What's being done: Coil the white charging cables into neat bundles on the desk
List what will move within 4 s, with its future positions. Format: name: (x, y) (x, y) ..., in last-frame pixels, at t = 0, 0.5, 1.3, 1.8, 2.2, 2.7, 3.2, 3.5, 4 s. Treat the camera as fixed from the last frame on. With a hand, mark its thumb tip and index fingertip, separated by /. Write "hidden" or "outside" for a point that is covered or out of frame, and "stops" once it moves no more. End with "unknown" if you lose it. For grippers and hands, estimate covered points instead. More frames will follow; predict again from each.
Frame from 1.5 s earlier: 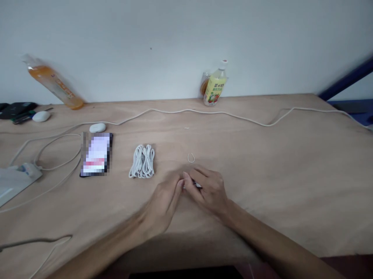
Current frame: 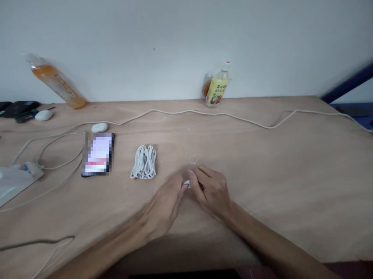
coiled white charging cable: (187, 184) (191, 186) (188, 187) (188, 191) (191, 187) (186, 172) (174, 163) (170, 162) (175, 165)
white twist tie: (193, 160) (193, 160) (193, 160) (193, 160) (193, 160) (193, 160) (189, 158) (185, 164) (180, 171)
left hand: (186, 187)/(188, 196) (184, 189)/(190, 183) (188, 190)/(185, 191) (186, 188)/(193, 194) (189, 190)/(188, 188) (180, 176)/(179, 191) (179, 164)/(172, 180) (178, 165)/(168, 178) (180, 165)/(172, 183)
right hand: (191, 171)/(192, 188) (190, 169)/(200, 191) (189, 170)/(198, 193) (190, 174)/(191, 193) (189, 170)/(201, 189) (197, 156)/(191, 168) (190, 163)/(189, 165) (189, 164)/(187, 168) (185, 171)/(184, 176)

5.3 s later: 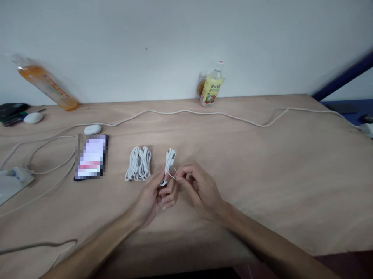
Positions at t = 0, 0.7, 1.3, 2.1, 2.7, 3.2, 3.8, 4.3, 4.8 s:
coiled white charging cable: (168, 166) (175, 172) (175, 171) (170, 171) (173, 175) (174, 174) stops
left hand: (173, 166)/(166, 186) (174, 171)/(170, 190) (175, 168)/(171, 190) (172, 167)/(164, 189) (170, 167)/(164, 194) (171, 173)/(175, 178) (173, 178)/(178, 176) (174, 177)/(176, 179) (176, 177)/(177, 179)

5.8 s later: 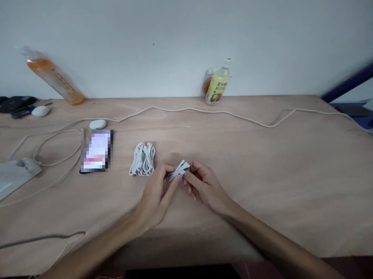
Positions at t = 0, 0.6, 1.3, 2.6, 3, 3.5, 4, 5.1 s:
coiled white charging cable: (178, 170) (178, 175) (182, 173) (178, 174) (179, 173) (184, 180) (180, 174) (178, 171)
left hand: (178, 176)/(180, 176) (183, 169)/(179, 159) (175, 173)/(183, 166) unknown
right hand: (179, 171)/(183, 177) (185, 172)/(184, 180) (187, 171)/(184, 177) (184, 170)/(182, 176) (184, 169)/(186, 176) (183, 168)/(188, 177) (188, 170)/(186, 179) (185, 172)/(184, 177)

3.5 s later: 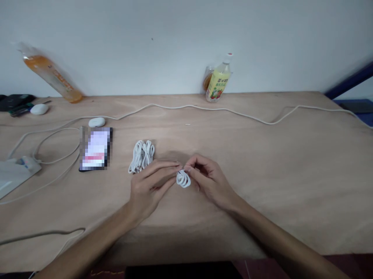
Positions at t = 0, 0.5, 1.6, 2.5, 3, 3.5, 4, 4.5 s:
coiled white charging cable: (183, 177) (179, 172) (177, 169) (180, 173) stops
left hand: (176, 175)/(185, 170) (182, 173)/(184, 172) (182, 173)/(175, 162) (181, 173)/(189, 174) (186, 177)/(192, 172) (180, 171)/(180, 154) (185, 176)/(183, 163) (182, 176)/(182, 168)
right hand: (182, 166)/(187, 175) (187, 168)/(185, 177) (184, 169)/(183, 175) (179, 170)/(187, 172) (178, 175)/(188, 173) (183, 166)/(181, 161) (185, 161)/(184, 164) (184, 162)/(191, 168)

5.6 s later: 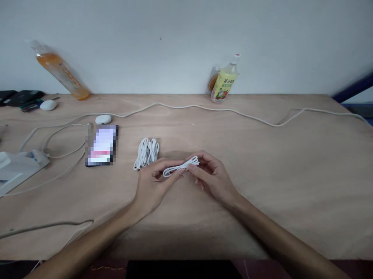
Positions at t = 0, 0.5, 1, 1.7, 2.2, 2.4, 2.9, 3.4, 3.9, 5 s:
right hand: (186, 165)/(187, 164) (188, 161)/(187, 164) (190, 160)/(186, 161) (188, 162)/(187, 165) (189, 161)/(185, 158) (189, 161)/(185, 160) (191, 159)/(185, 159) stops

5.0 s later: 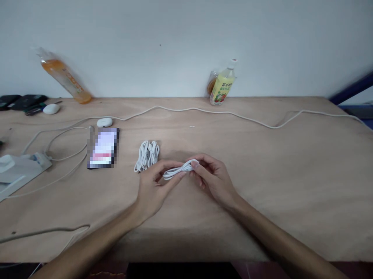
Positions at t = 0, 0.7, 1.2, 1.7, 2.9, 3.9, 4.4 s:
left hand: (184, 172)/(183, 167) (181, 170)/(179, 165) (182, 171)/(181, 166) (185, 176)/(183, 170) (182, 177)/(186, 173) (179, 174)/(182, 179) (178, 172)/(181, 172)
right hand: (190, 160)/(185, 164) (215, 200)/(208, 214) unknown

